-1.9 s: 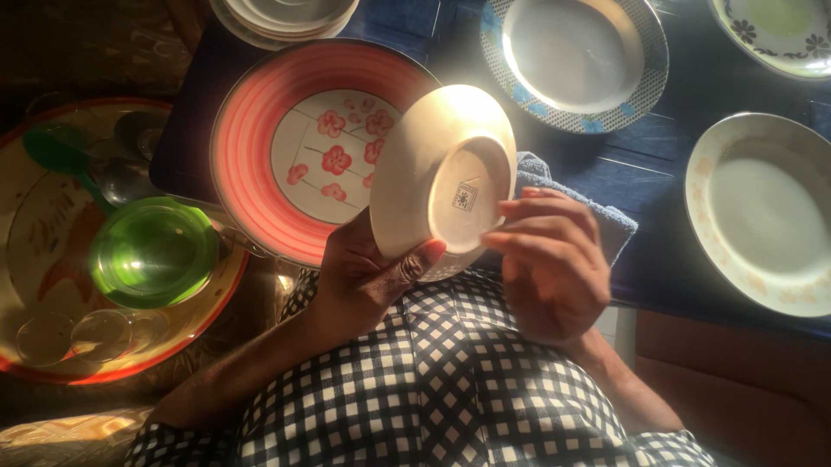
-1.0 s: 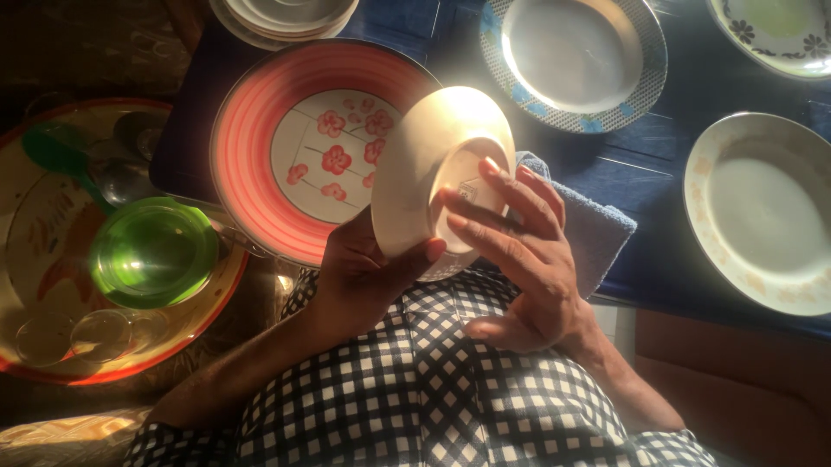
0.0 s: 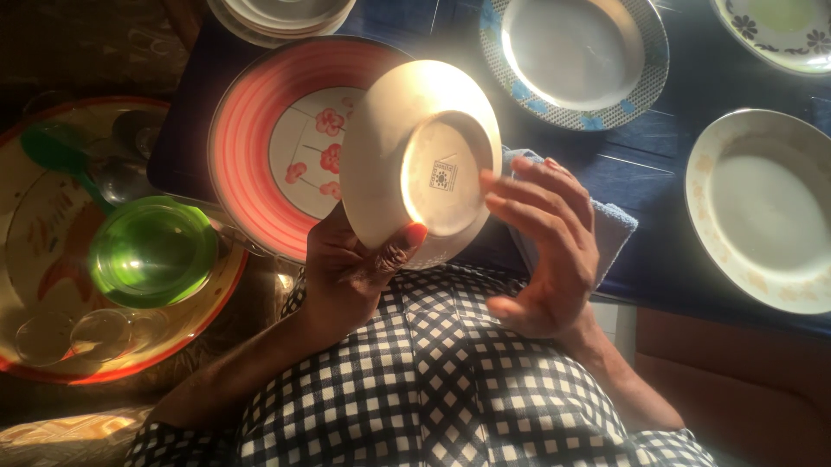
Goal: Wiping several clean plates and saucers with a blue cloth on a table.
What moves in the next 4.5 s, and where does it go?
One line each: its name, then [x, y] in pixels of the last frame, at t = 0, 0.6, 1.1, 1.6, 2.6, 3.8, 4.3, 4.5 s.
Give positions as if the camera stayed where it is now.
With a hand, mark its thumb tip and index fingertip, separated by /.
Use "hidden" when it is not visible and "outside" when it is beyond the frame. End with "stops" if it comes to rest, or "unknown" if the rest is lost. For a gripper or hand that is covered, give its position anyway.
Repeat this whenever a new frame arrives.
small saucer with dark blue rings: [422, 163] [423, 164] [424, 166] [435, 174] [434, 173] [462, 193] stops
left hand: [409, 237]/[408, 198] [412, 236]/[411, 191] [414, 239]/[414, 201] [423, 247]/[428, 215] [420, 250]/[426, 212] [445, 279]/[456, 253] stops
right hand: [488, 304]/[491, 202] [483, 292]/[482, 207] [512, 310]/[504, 247] [457, 291]/[460, 183] [488, 258]/[506, 241] [470, 343]/[500, 170] [503, 325]/[556, 150] [507, 314]/[566, 147]

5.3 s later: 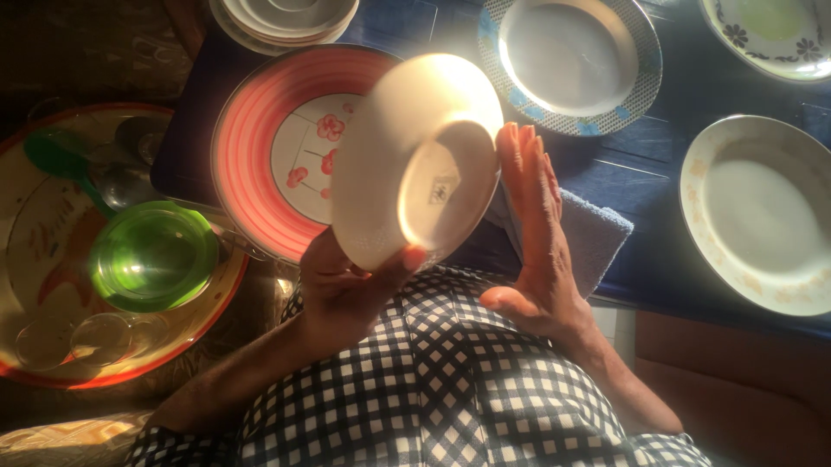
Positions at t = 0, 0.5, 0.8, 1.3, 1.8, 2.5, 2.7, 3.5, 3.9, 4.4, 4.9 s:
small saucer with dark blue rings: [417, 162] [366, 134] [362, 133] [366, 135] [364, 136] [414, 150] [445, 170] [501, 150] [562, 45] outside outside
left hand: [409, 260]/[408, 218] [360, 228]/[344, 187] [355, 223]/[333, 177] [358, 220]/[335, 180] [357, 220]/[333, 175] [408, 239]/[409, 203] [427, 252]/[431, 214] [456, 215]/[516, 188] [522, 103]/[563, 70] outside outside
right hand: [487, 303]/[539, 152] [468, 334]/[496, 175] [455, 346]/[467, 198] [452, 370]/[428, 253] [438, 357]/[426, 236] [479, 305]/[503, 223] [544, 294]/[541, 202] [591, 175]/[563, 135] [650, 74]/[612, 51] outside outside

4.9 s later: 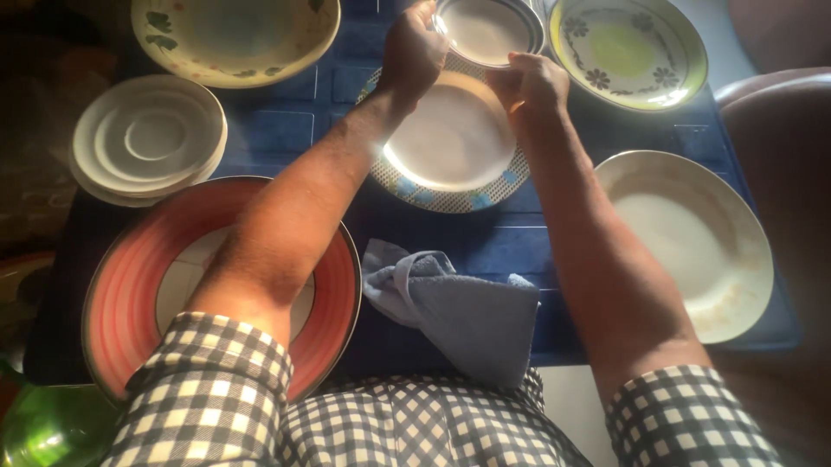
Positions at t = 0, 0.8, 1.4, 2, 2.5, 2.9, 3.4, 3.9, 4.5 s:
plate with blue checked rim: [448, 134] [448, 134] [453, 145] [448, 153] [444, 150] [442, 149] [436, 153] stops
left hand: [437, 38]/outside [444, 32]/[442, 3] [447, 43]/[447, 16] [445, 65]/[441, 30] [442, 72]/[446, 51] [432, 71]/[437, 45] [408, 55]/[404, 21] [296, 233]/[292, 173] [199, 403]/[204, 384]
right hand: [517, 54]/[515, 53] [504, 53]/[510, 61] [507, 61]/[512, 67] [509, 67]/[517, 70] [515, 68]/[520, 67] [519, 69]/[523, 68] [522, 49]/[531, 46] [393, 205]/[381, 185] [244, 381]/[230, 362]

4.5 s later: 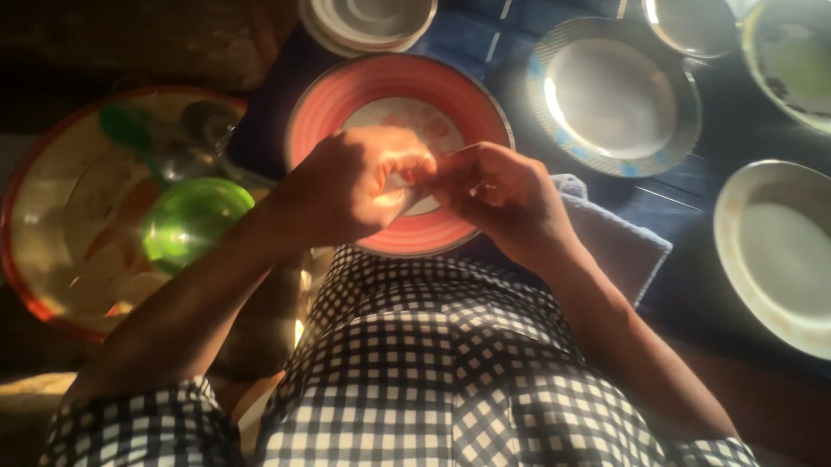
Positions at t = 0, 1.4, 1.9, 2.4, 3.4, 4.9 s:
plain white saucer: [371, 6] outside [369, 0] outside [479, 88] [485, 194]
left hand: [418, 191]/[426, 178] outside outside outside [444, 140]/[441, 76] [449, 243]/[461, 228]
right hand: [446, 195]/[440, 176] [416, 8]/[430, 37] [422, 21]/[430, 36] [424, 15]/[430, 31] [565, 101]/[593, 53] [596, 199]/[593, 170]

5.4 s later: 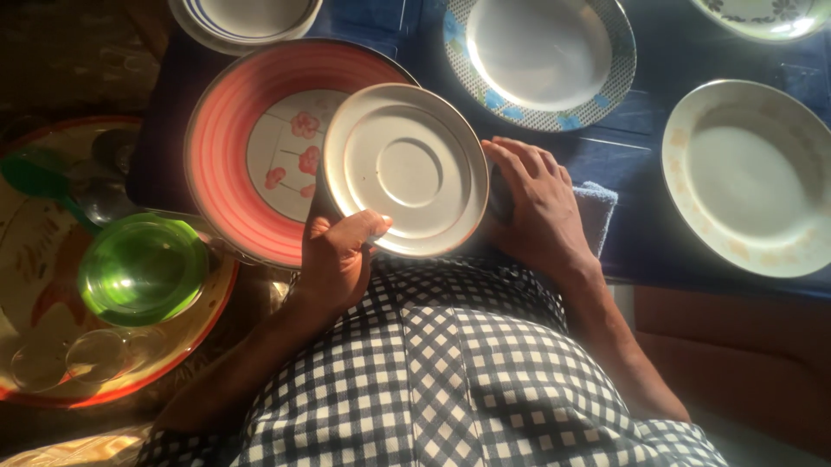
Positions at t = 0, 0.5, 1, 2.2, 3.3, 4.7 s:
plain white saucer: [405, 170] [428, 189] [431, 197] [405, 169] [369, 142] [448, 199]
blue cloth: [582, 214] [527, 165] [426, 187] [516, 180] [465, 218] hidden
left hand: [376, 220]/[377, 180] [404, 235]/[393, 177] [414, 219]/[405, 157] [343, 177]/[358, 129] [304, 169]/[309, 125] [353, 178]/[393, 145]
right hand: [481, 212]/[488, 144] [514, 171]/[544, 121] [428, 223]/[424, 174] [526, 198]/[514, 177] [452, 260]/[439, 236] [510, 212]/[486, 169]

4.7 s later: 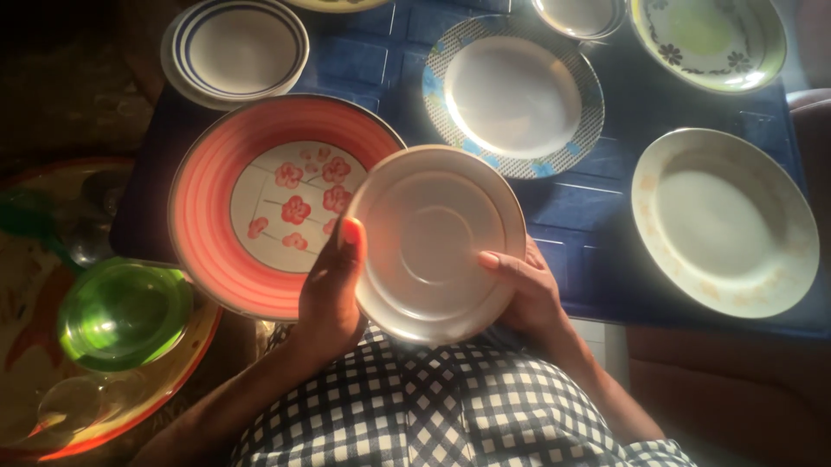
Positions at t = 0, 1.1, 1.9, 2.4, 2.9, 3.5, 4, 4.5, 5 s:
plain white saucer: [435, 244] [461, 226] [398, 237] [388, 184] [361, 162] [393, 196] [380, 184] [386, 200] [412, 222]
blue cloth: hidden [527, 276] [426, 199] [461, 207] [421, 264] [425, 203] [397, 259] [465, 235] [507, 219]
left hand: [345, 228]/[382, 194] [457, 274]/[473, 218] [428, 277]/[435, 260] [387, 251]/[386, 224] [359, 227]/[361, 205] [345, 227]/[378, 210] [337, 235]/[354, 201] [282, 213]/[338, 176] [344, 267]/[368, 264]
right hand: [494, 255]/[471, 213] [569, 214]/[514, 170] [432, 235]/[433, 190] [468, 210]/[467, 163] [428, 297]/[401, 257] [424, 221]/[418, 167] [392, 295]/[362, 277] [465, 252]/[455, 226] [506, 212]/[508, 166]

